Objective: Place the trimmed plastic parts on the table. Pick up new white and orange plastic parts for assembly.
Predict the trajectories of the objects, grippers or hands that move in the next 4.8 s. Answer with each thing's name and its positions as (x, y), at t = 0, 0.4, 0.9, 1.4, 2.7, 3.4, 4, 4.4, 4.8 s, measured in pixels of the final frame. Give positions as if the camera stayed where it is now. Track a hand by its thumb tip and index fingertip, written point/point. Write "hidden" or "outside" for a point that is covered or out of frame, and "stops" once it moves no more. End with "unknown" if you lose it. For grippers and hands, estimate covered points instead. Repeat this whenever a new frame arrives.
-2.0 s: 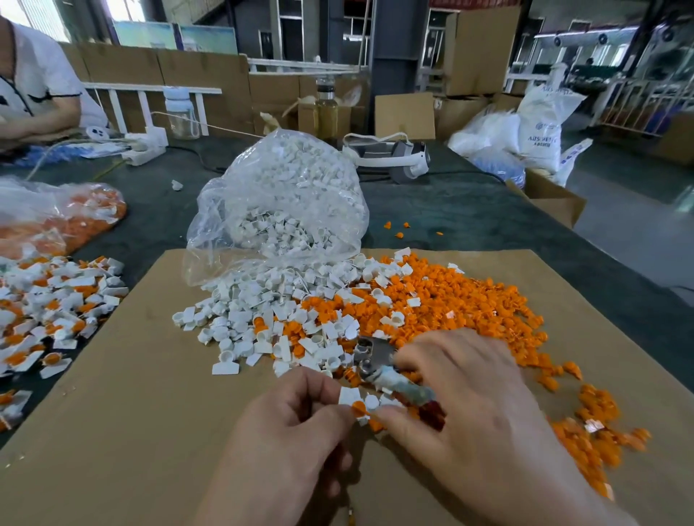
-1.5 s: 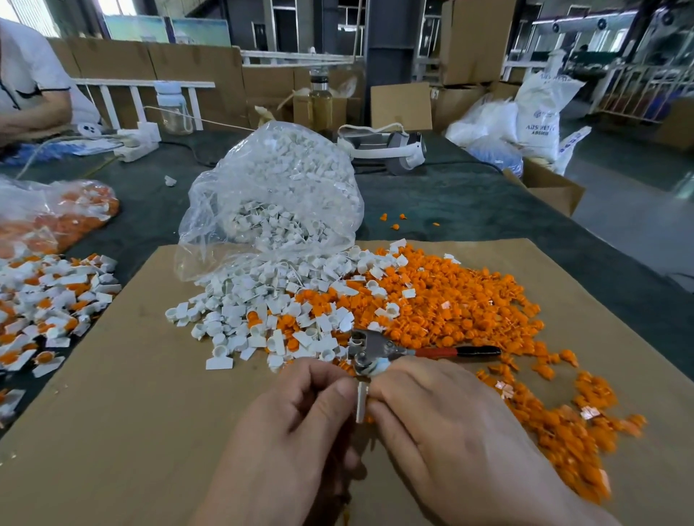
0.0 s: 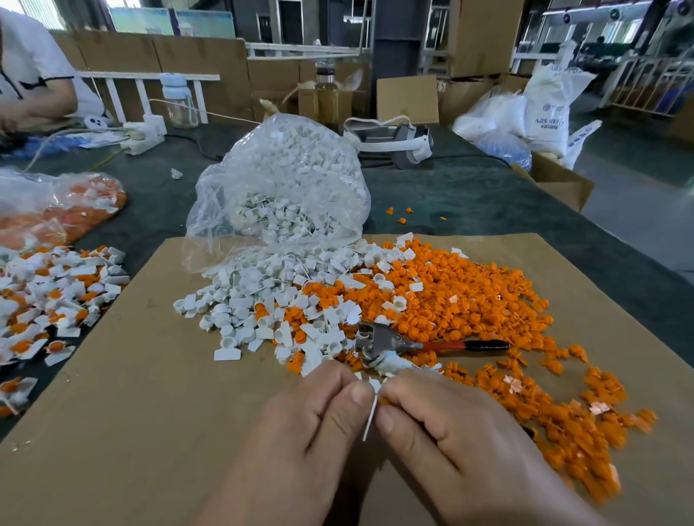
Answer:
small orange plastic cap: hidden hidden hidden (379, 408) (387, 379) (403, 368) (400, 358) (406, 365) (370, 383)
left hand: (366, 388)/(364, 405) (97, 294)/(166, 265) (375, 413)/(370, 450) (336, 377)/(322, 369) (342, 387)/(356, 368) (379, 375)/(354, 369) (355, 385)/(352, 375) (363, 383)/(362, 383) (361, 378)/(362, 389)
right hand: (369, 416)/(387, 429) (373, 424)/(385, 422) (356, 439)/(362, 443) (372, 427)/(385, 403) (383, 392)/(373, 373) (401, 380)/(392, 364) (406, 365)/(388, 365) (409, 358)/(400, 370) (375, 389)/(369, 387)

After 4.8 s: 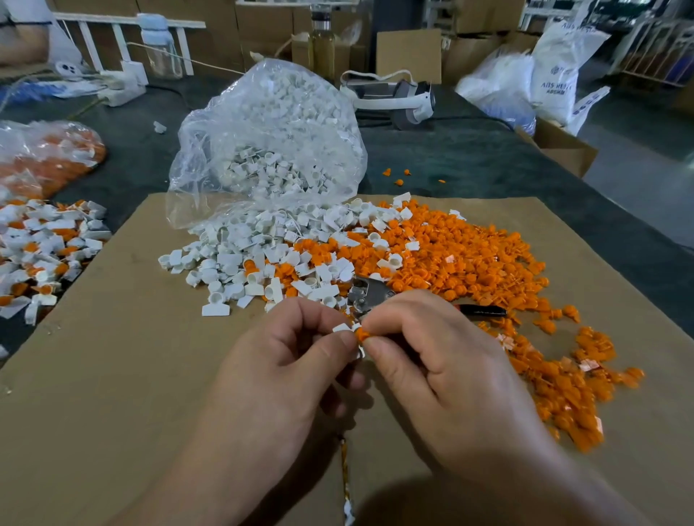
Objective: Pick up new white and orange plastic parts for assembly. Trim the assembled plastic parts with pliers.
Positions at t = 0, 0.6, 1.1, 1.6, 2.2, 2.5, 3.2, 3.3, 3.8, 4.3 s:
red-handled pliers with cloth wrap: (377, 294) (389, 315) (400, 319) (408, 296) (394, 334) (395, 331) (395, 337) (391, 334) (391, 335) (395, 347)
white plastic tab part: (342, 329) (338, 336) (314, 318) (300, 303) (294, 296) (293, 295) (298, 301) (296, 300) (301, 302) (310, 306)
small orange plastic cap: (362, 334) (355, 340) (332, 322) (318, 306) (315, 299) (312, 300) (316, 309) (315, 308) (319, 310) (327, 314)
left hand: (354, 331)/(354, 341) (365, 348)/(347, 342) (337, 350)/(328, 333) (318, 328)/(309, 320) (319, 324)/(308, 310) (308, 323)/(307, 309) (312, 321)/(309, 317) (306, 318)/(309, 317) (331, 332)/(316, 319) (314, 328)/(316, 319)
right hand: (367, 340)/(361, 338) (385, 348)/(382, 293) (405, 350)/(412, 284) (430, 338)/(417, 283) (423, 369)/(394, 317) (421, 371)/(390, 316) (423, 375)/(387, 314) (423, 374)/(389, 309) (414, 375)/(383, 320) (397, 385)/(403, 367)

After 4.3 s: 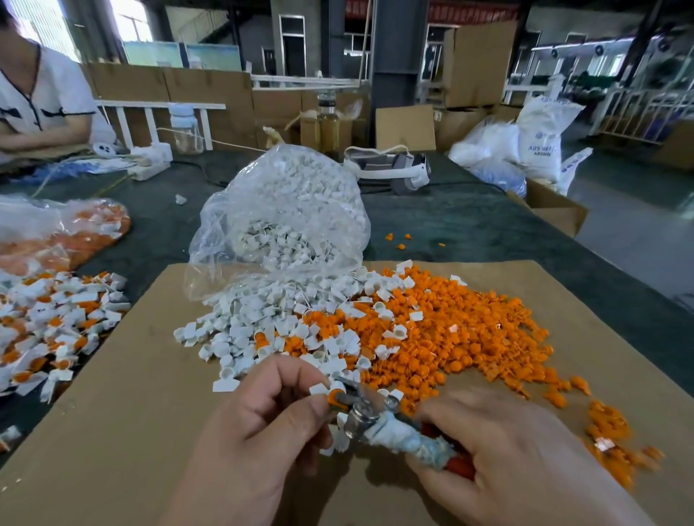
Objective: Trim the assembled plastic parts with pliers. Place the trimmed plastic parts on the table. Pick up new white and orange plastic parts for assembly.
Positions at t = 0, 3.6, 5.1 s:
red-handled pliers with cloth wrap: (403, 432) (406, 396) (406, 396)
left hand: (325, 416)/(326, 403) (186, 340)/(209, 345) (358, 414)/(361, 399)
right hand: (407, 474)/(413, 451) (373, 463)/(399, 464) (412, 410)/(416, 425)

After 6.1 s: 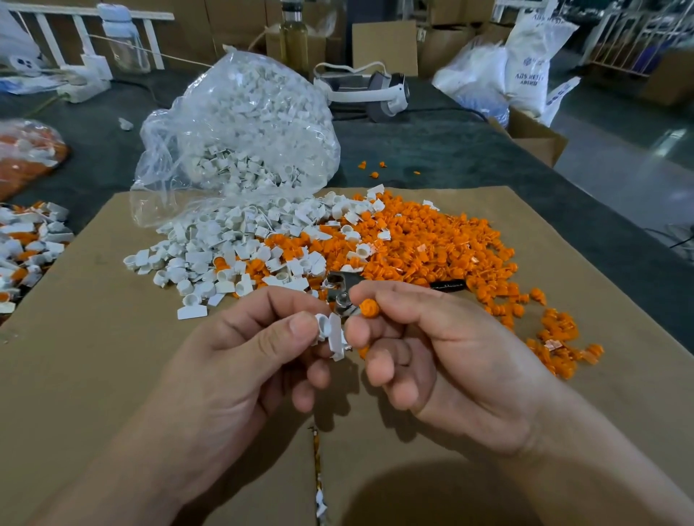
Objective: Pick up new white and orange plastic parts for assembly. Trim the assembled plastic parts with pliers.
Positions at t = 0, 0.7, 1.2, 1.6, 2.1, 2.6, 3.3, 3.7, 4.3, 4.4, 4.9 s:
red-handled pliers with cloth wrap: (349, 289) (349, 289) (349, 289) (349, 289) (349, 289) (349, 289) (382, 307) (379, 300) (358, 325) stops
white plastic tab part: (332, 331) (318, 307) (334, 319) (330, 317) (325, 329) (322, 333) (288, 309) (273, 297) (266, 289) (265, 289) (276, 294)
small orange plastic cap: (370, 308) (358, 309) (349, 318) (344, 316) (338, 331) (331, 345) (299, 318) (285, 304) (278, 297) (278, 296) (289, 302)
left hand: (324, 332)/(332, 319) (325, 343)/(314, 318) (335, 357)/(325, 325) (331, 350)/(328, 301) (341, 348)/(332, 345) (342, 361)/(332, 346) (300, 339)/(294, 330) (289, 325)/(280, 317) (290, 319)/(279, 305) (289, 317)/(279, 304) (297, 321)/(287, 309)
right hand: (369, 295)/(342, 292) (355, 319)/(339, 299) (339, 332)/(336, 323) (343, 326)/(331, 322) (330, 350)/(314, 342) (329, 352)/(317, 350) (398, 329)/(393, 264) (393, 321)/(390, 279) (386, 354)/(362, 306) stops

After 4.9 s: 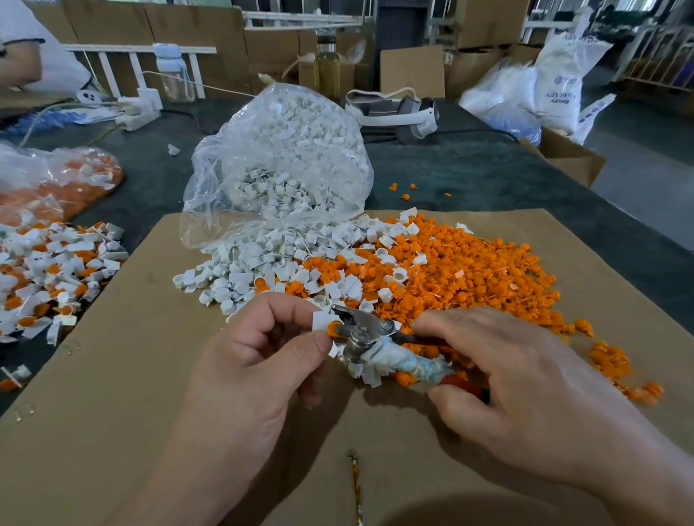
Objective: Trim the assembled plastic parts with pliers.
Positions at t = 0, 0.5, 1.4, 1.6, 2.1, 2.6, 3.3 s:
red-handled pliers with cloth wrap: (404, 355) (419, 369) (418, 339) (415, 321) stops
white plastic tab part: (323, 321) (333, 329) (340, 351) (350, 354) (376, 366) (375, 364) (327, 330)
small orange plastic cap: (335, 329) (347, 340) (352, 363) (361, 363) hidden hidden hidden
left hand: (343, 348)/(333, 336) (338, 353)/(338, 342) (340, 358)/(352, 343) (356, 364)/(366, 350) (371, 344)/(369, 372) (367, 363)/(361, 374) (331, 325)/(327, 357)
right hand: (433, 388)/(402, 334) (412, 382)/(422, 377) (408, 362)/(422, 307) (369, 377)/(379, 366) (376, 366)/(382, 381) (377, 375)/(385, 377) (384, 350)/(405, 412)

